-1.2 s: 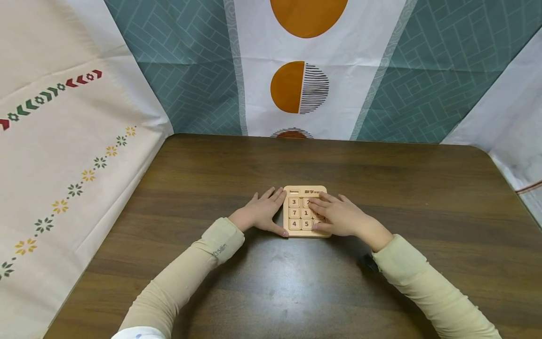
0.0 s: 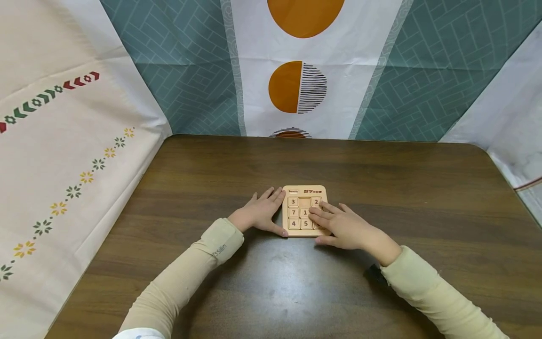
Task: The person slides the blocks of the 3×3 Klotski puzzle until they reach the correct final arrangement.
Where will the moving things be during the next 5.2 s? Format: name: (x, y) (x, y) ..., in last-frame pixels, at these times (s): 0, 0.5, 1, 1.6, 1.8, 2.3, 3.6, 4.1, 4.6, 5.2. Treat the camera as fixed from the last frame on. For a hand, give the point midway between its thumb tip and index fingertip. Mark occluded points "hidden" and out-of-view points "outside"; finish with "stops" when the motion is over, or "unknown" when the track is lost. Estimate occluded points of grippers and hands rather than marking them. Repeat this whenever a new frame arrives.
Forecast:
wooden number 1 tile: (305, 210) (305, 208) (305, 205) (304, 202) (304, 202) (304, 202) (304, 202) (305, 202) (298, 202) (293, 202)
wooden number 7 tile: (293, 212) (293, 212) (293, 212) (295, 213) (301, 212) (305, 213) hidden (305, 213) stops
wooden number 3 tile: (293, 202) (293, 202) (293, 202) (293, 202) (293, 202) (293, 202) (294, 213) stops

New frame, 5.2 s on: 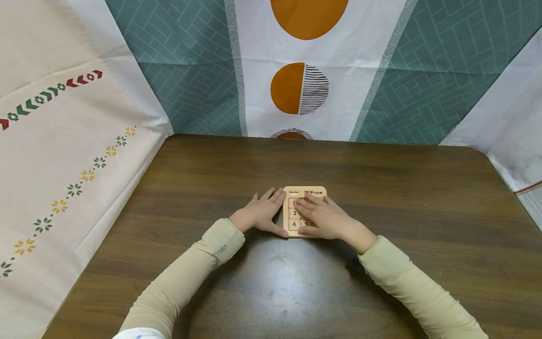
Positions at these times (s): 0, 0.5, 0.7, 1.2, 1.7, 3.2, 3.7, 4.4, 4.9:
wooden number 2 tile: hidden (317, 203) (317, 203) (316, 203) (309, 203) stops
wooden number 8 tile: hidden (318, 213) (318, 213) (318, 213) hidden hidden (317, 211) (317, 206) (316, 203)
right hand: (294, 218) (312, 216) (315, 215) (316, 215) (309, 216) unknown

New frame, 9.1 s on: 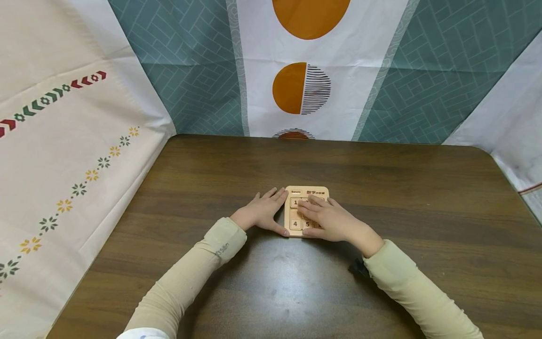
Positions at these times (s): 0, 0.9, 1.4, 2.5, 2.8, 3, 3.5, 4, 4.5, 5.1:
wooden number 2 tile: (307, 202) (307, 202) (307, 202) (306, 202) (306, 203) (306, 203) (302, 203) (296, 203) stops

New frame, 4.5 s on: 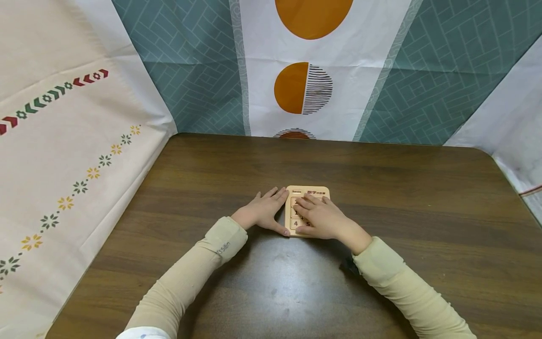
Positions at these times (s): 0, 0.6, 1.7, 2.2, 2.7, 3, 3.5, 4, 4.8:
wooden number 7 tile: hidden hidden hidden hidden hidden (320, 213) (320, 213) (315, 213) (309, 213)
right hand: (292, 218) (296, 218) (307, 225) (307, 220) (307, 217) (314, 222) (319, 227) (313, 227) (309, 222)

